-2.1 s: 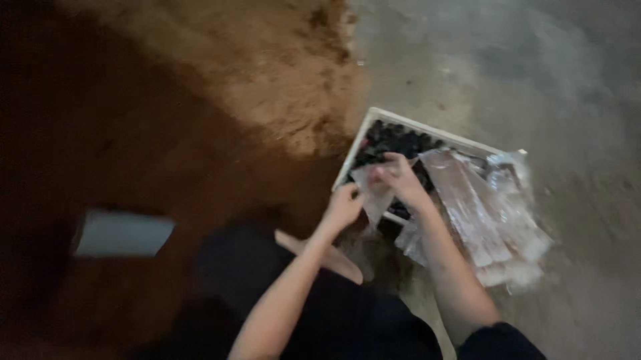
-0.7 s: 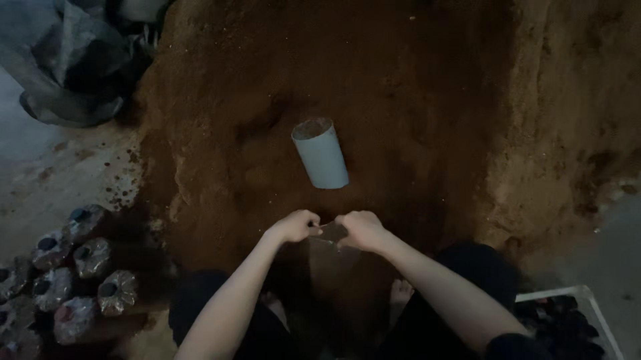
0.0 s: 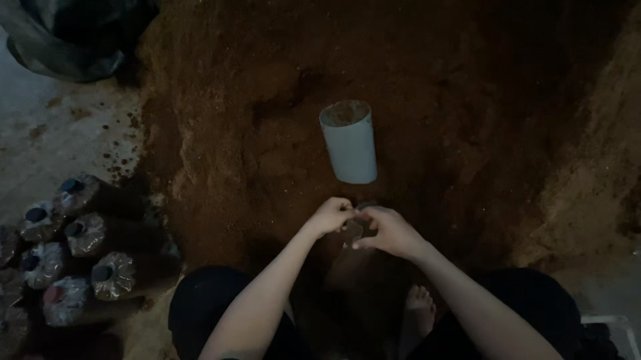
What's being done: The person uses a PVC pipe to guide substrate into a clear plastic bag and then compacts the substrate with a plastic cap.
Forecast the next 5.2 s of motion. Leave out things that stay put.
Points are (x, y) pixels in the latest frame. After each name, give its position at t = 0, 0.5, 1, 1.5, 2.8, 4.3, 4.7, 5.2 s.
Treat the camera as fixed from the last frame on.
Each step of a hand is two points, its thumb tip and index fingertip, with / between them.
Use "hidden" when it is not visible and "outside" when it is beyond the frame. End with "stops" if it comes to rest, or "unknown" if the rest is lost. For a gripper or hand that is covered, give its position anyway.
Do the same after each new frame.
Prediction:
gray PVC pipe: (349, 142) (349, 142) (349, 142) (344, 138) (383, 162) (365, 183) (365, 183) (371, 173)
clear plastic bag: (351, 255) (352, 254) (359, 244) (349, 245) (351, 250) (348, 282) (348, 285) (329, 276)
left hand: (356, 213)/(351, 219) (354, 224)/(368, 218) (349, 217)/(347, 220) (351, 210)/(350, 212) (340, 214)/(340, 200) (368, 215)/(336, 203) (368, 219)/(338, 204) (345, 215)/(345, 210)
right hand: (353, 246)/(359, 217) (349, 248)/(367, 210) (357, 202)/(370, 193) (327, 162)/(375, 127) (371, 168)/(404, 164) (361, 237)/(357, 239) (357, 226)/(361, 233) (362, 216)/(364, 217)

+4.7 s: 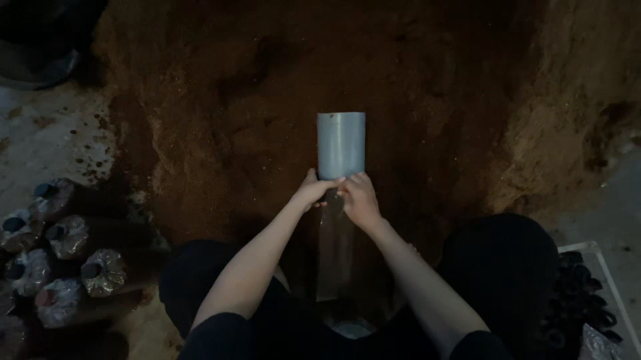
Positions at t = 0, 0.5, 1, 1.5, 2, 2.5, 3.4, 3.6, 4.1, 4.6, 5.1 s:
gray PVC pipe: (342, 147) (344, 135) (344, 132) (344, 125) (344, 123) (344, 124) (343, 127) (341, 125) (339, 119) (345, 143) (330, 166)
clear plastic bag: (335, 245) (315, 237) (323, 234) (326, 230) (327, 228) (323, 228) (326, 228) (326, 226) (340, 220) (353, 241) (339, 253)
left hand: (346, 179)/(317, 171) (323, 177)/(323, 172) (324, 168)/(320, 170) (324, 159)/(316, 162) (330, 152)/(317, 148) (344, 158)/(321, 153) (341, 153)/(319, 151) (338, 151)/(321, 151) (339, 145)/(318, 146) (339, 167)/(330, 174) (324, 175)/(314, 196)
right hand: (337, 188)/(342, 193) (341, 177)/(342, 177) (342, 172)/(345, 172) (345, 158)/(350, 162) (349, 154)/(352, 160) (347, 155)/(351, 158) (359, 167)/(360, 171) (357, 162)/(358, 167) (363, 148)/(364, 154) (367, 167)/(370, 174) (348, 182)/(348, 189)

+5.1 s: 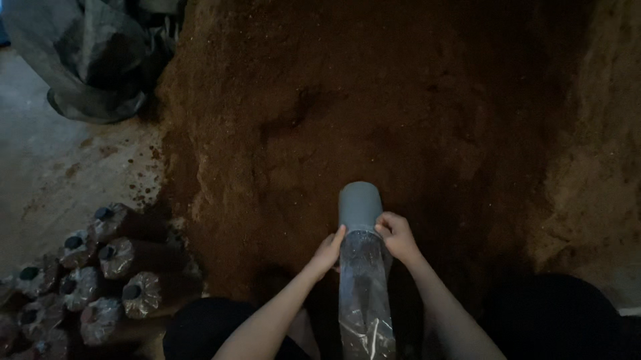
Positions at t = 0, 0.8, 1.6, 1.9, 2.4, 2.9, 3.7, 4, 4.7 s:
left hand: (353, 218)/(342, 236) (350, 230)/(345, 235) (351, 224)/(345, 229) (359, 229)/(353, 228) (370, 231)/(363, 233) (365, 227)/(360, 225) (362, 218)/(356, 217) (361, 223)/(355, 220) (355, 225)/(351, 225)
right hand: (376, 224)/(376, 231) (377, 227)/(379, 233) (377, 223)/(379, 230) (378, 221)/(378, 228) (375, 227)/(377, 234) (387, 239)/(384, 244) (379, 227)/(381, 225) (369, 226)/(375, 228) (374, 217)/(376, 224)

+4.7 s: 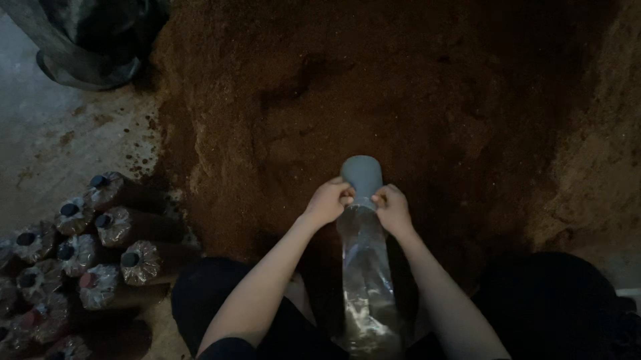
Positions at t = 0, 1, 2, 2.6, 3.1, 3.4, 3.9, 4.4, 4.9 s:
gray PVC pipe: (362, 180) (358, 182) (361, 198) (365, 204) (370, 198) (367, 201) (373, 199) (378, 197) (374, 225)
clear plastic bag: (368, 278) (368, 279) (364, 290) (368, 299) (368, 289) (369, 293) (371, 291) (371, 286) (376, 308)
gray plastic neck ring: hidden hidden hidden (327, 242) (316, 219) (319, 218) (314, 210) (309, 202) (305, 195)
small dark plastic cap: hidden hidden hidden (331, 230) (322, 202) (326, 199) (320, 194) (316, 189) (311, 184)
left hand: (354, 200)/(350, 200) (342, 204)/(340, 206) (343, 215)/(339, 233) (328, 216)/(339, 228) (315, 196)/(328, 192) (320, 193)/(328, 193) (315, 198)/(313, 196) (320, 189)/(309, 172) (378, 246)/(349, 227)
right hand: (373, 193)/(375, 201) (373, 193)/(373, 201) (359, 208)/(383, 212) (359, 229)/(380, 208) (362, 232)/(386, 195) (361, 235)/(384, 196) (366, 230)/(389, 197) (370, 224)/(394, 197) (368, 250)/(392, 224)

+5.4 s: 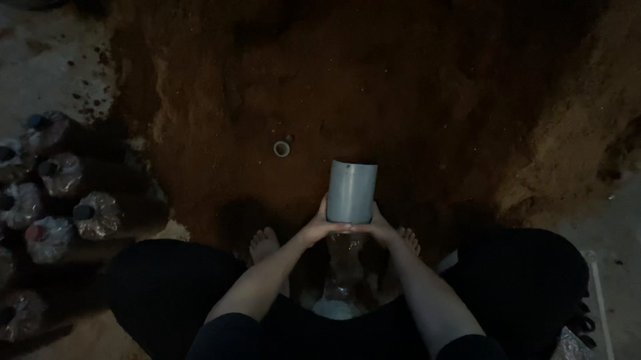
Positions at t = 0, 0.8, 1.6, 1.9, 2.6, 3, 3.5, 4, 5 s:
gray PVC pipe: (352, 192) (371, 136) (367, 164) (360, 184) (342, 119) (342, 116) (355, 156) (376, 166) (360, 118)
clear plastic bag: (347, 265) (357, 222) (349, 245) (353, 268) (343, 204) (342, 202) (346, 239) (354, 252) (355, 201)
left hand: (355, 223)/(330, 190) (371, 160)/(348, 141) (361, 214)/(343, 155) (364, 227)/(338, 189) (348, 143)/(323, 140) (350, 143)/(322, 133) (358, 204)/(332, 155) (378, 212)/(349, 166) (365, 138)/(339, 138)
right hand: (344, 228)/(362, 199) (369, 166)/(380, 155) (357, 214)/(381, 159) (359, 228)/(373, 182) (339, 140)/(358, 132) (337, 143)/(358, 131) (351, 208)/(372, 156) (367, 218)/(388, 162) (356, 142)/(373, 137)

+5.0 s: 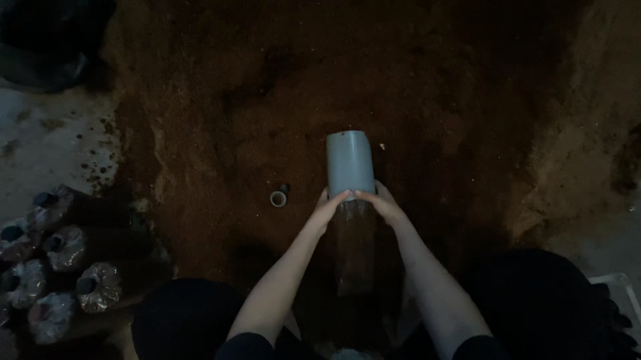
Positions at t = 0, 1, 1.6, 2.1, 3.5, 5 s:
gray PVC pipe: (351, 165) (356, 196) (352, 185) (348, 184) (349, 186) (350, 174)
clear plastic bag: (355, 249) (359, 285) (360, 271) (355, 271) (353, 272) (356, 259)
left hand: (357, 186)/(333, 185) (362, 241)/(332, 206) (362, 209)/(327, 204) (357, 212)/(324, 203) (359, 212)/(326, 202) (342, 205)/(339, 209)
right hand: (348, 191)/(366, 180) (356, 238)/(372, 198) (353, 209)/(370, 200) (356, 227)/(358, 226) (354, 223)/(357, 228) (356, 200)/(361, 203)

